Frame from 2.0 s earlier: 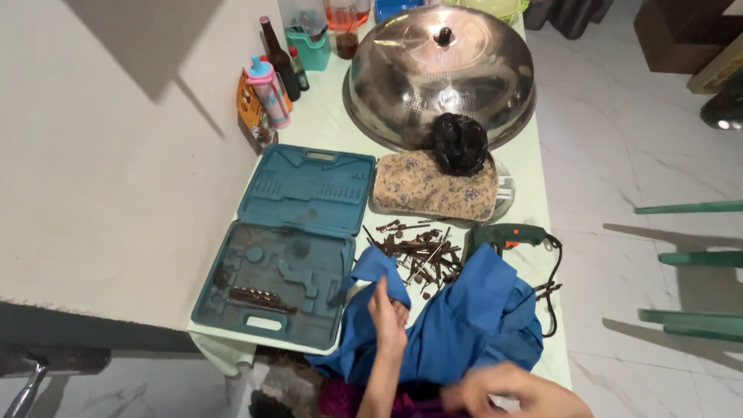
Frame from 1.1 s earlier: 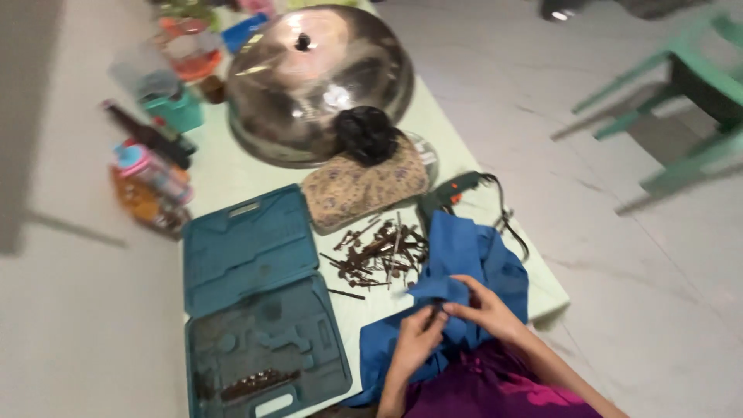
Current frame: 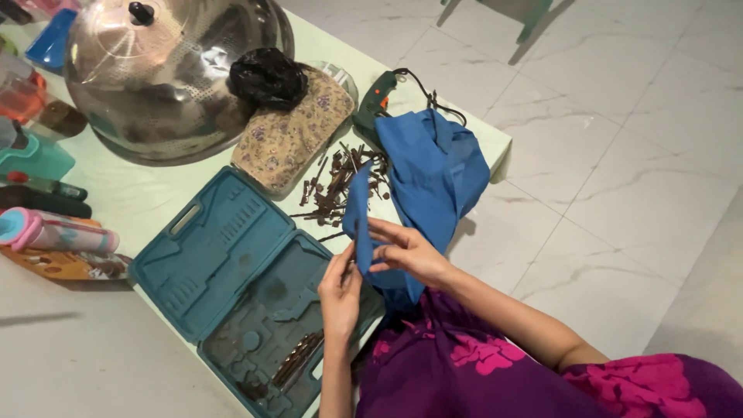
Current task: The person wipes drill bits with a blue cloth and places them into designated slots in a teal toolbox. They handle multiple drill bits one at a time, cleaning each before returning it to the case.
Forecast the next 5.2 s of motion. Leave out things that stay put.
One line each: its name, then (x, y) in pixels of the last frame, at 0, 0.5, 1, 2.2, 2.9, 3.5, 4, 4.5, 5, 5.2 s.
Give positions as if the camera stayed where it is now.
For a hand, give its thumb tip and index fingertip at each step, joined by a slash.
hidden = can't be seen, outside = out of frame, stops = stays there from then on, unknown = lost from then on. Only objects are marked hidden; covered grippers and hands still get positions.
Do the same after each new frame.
blue cloth: (424, 209) (421, 200) (432, 202) (438, 197) (428, 193) (435, 202) (431, 202) (435, 199) (439, 196) (441, 197)
dark rusty drill bit: (352, 258) (376, 256) hidden (388, 275) (356, 261) (362, 263) hidden hidden hidden hidden
left hand: (361, 271)/(358, 244) (374, 271)/(377, 254) (373, 264)/(375, 251) (382, 277)/(394, 292) (356, 269)/(365, 269) (361, 270)/(372, 268) (327, 271)/(374, 270) (369, 268)/(378, 297) (377, 267)/(384, 298) (365, 265)/(371, 283)
right hand: (383, 256)/(364, 221) (393, 240)/(380, 215) (377, 253)/(388, 246) (404, 243)/(397, 235) (424, 215)/(414, 198) (376, 273)/(369, 229) (368, 283)/(349, 265) (377, 259)/(378, 240) (383, 252)/(387, 266) (391, 243)/(389, 245)

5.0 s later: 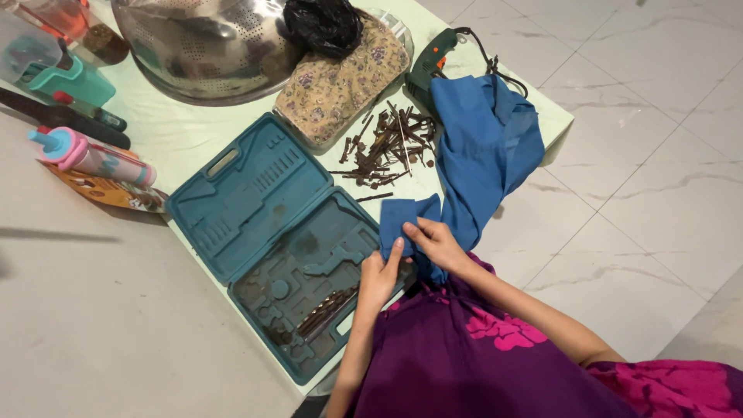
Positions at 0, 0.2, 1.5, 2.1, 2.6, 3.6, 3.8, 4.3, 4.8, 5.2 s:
blue cloth: (474, 176) (474, 177) (474, 176) (473, 177) (473, 174) (488, 174) (495, 159) (501, 151) (487, 142) (489, 140)
left hand: (402, 242)/(404, 273) (390, 239)/(392, 257) (393, 249)/(388, 241) (396, 248)/(396, 249) (401, 250)/(400, 251) (431, 239)/(424, 236) (438, 231)/(428, 223) (435, 221)/(418, 210) (440, 212)/(416, 204) (451, 216)/(418, 197)
right hand: (408, 227)/(410, 242) (416, 219)/(413, 222) (407, 235)/(404, 233) (407, 237)/(404, 231) (412, 225)/(400, 231) (424, 189)/(409, 189) (425, 171)/(414, 180) (416, 192)/(406, 184) (420, 176)/(415, 186) (417, 173)/(415, 195)

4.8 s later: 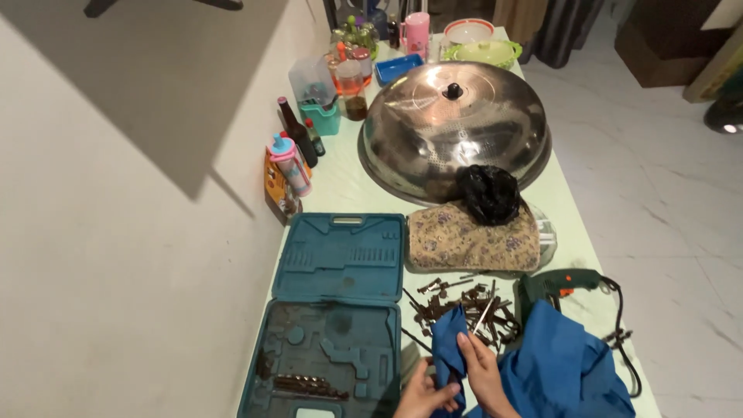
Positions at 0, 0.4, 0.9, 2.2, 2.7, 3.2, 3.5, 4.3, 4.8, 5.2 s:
blue cloth: (543, 372) (549, 372) (546, 378) (548, 389) (540, 379) (545, 379) (551, 393) (533, 383) (503, 390) (489, 396)
left hand: (455, 389)/(443, 362) (459, 401)/(449, 358) (459, 402)/(444, 353) (387, 383)/(414, 352) unknown
right hand: (461, 342)/(451, 346) (462, 338)/(447, 353) (461, 333)/(453, 364) (481, 343)/(470, 325) (467, 327)/(454, 326) (451, 338)/(439, 340) (466, 349)/(453, 339) (445, 385)/(441, 389) (395, 386)/(388, 386) (376, 394)/(369, 393)

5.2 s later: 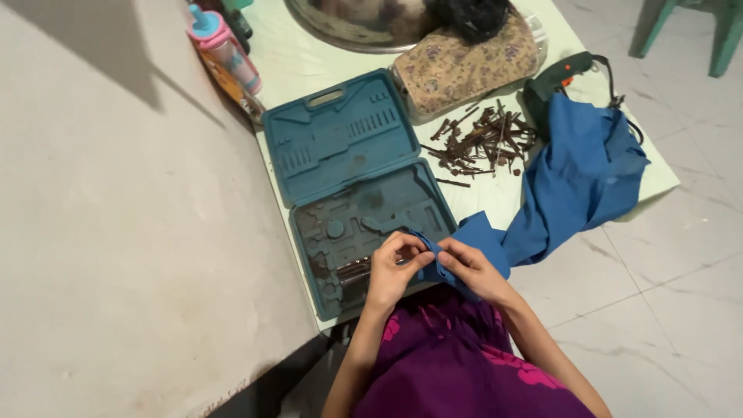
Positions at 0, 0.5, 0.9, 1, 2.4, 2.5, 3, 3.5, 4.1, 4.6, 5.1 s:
blue cloth: (551, 203) (549, 208) (535, 209) (535, 212) (527, 205) stops
dark rusty drill bit: hidden hidden hidden hidden (419, 239) (417, 236) (425, 229) (425, 230) (413, 219) (418, 211) (429, 212)
left hand: (436, 254)/(428, 247) (446, 270)/(444, 259) (433, 257)/(422, 259) (433, 257)/(421, 258) (426, 222)/(410, 224) (423, 219)/(406, 223) (425, 222)/(432, 214) (426, 220)/(420, 215) (409, 204)/(406, 208) (410, 200)/(412, 200) (426, 212)/(430, 196)
right hand: (439, 254)/(431, 256) (458, 264)/(445, 262) (442, 267)/(432, 264) (443, 265)/(433, 262) (437, 263)/(429, 255) (435, 263)/(426, 255) (447, 254)/(438, 244) (443, 258)/(435, 250) (425, 259)/(419, 265) (449, 251)/(439, 266) (456, 251)/(445, 258)

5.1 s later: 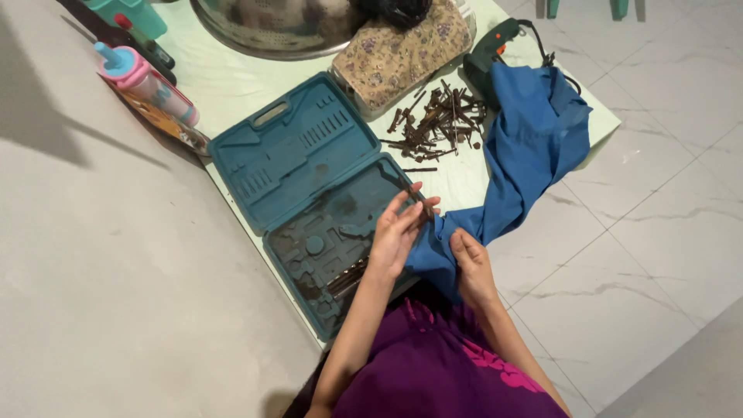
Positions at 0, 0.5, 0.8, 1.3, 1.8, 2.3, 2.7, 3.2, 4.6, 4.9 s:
blue cloth: (517, 172) (518, 171) (519, 173) (524, 157) (523, 160) (519, 169) stops
dark rusty drill bit: (421, 202) (386, 186) (409, 196) (469, 207) (474, 224) (453, 224) (433, 224) (436, 227) (439, 231) (448, 218)
left hand: (419, 203)/(418, 186) (386, 186)/(387, 174) (407, 191)/(409, 178) (463, 232)/(469, 208) (465, 241)/(472, 222) (445, 211)/(445, 221) (443, 226)/(440, 223) (446, 235)/(444, 232) (440, 223)/(432, 229) (450, 222)/(451, 216)
right hand: (457, 234)/(447, 245) (503, 222)/(488, 219) (539, 210)/(526, 201) (510, 220)/(497, 210) (489, 231)/(482, 222) (540, 210)/(521, 203) (458, 240)/(451, 230) (459, 246)/(459, 234) (452, 252)/(438, 241) (460, 240)/(449, 230)

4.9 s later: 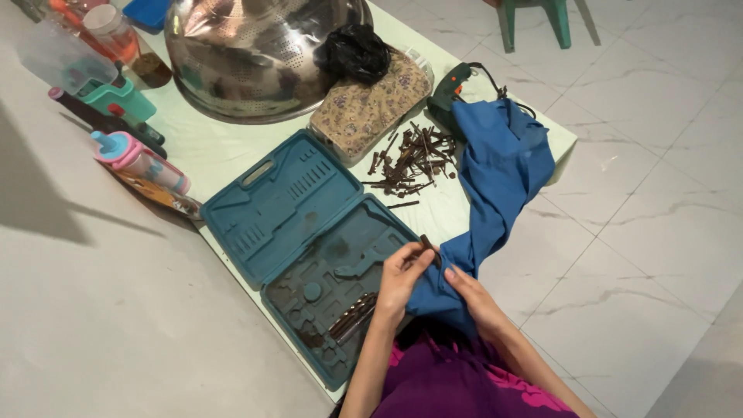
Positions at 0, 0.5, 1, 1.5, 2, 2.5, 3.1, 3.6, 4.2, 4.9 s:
blue cloth: (492, 200) (491, 197) (492, 194) (490, 199) (502, 193) (493, 199) (494, 205) (483, 202) (477, 200) (483, 201)
dark rusty drill bit: (432, 251) (419, 252) (391, 245) (397, 238) (392, 242) (390, 257) (435, 275) (429, 277) (422, 279) (423, 282)
left hand: (434, 255)/(435, 249) (428, 252)/(425, 250) (394, 237)/(385, 242) (412, 249)/(413, 243) (401, 245)/(403, 244) (386, 245)/(391, 235) (427, 281)/(430, 277) (429, 292)/(421, 292) (432, 287)/(424, 286) (427, 274)/(413, 283)
right hand: (446, 270)/(436, 262) (434, 270)/(433, 261) (418, 280)/(419, 274) (430, 261)/(419, 265) (429, 273)/(425, 269) (490, 252)/(469, 248) (513, 256)/(492, 248) (444, 309)/(435, 307) (440, 295)/(431, 284) (444, 298)/(436, 289)

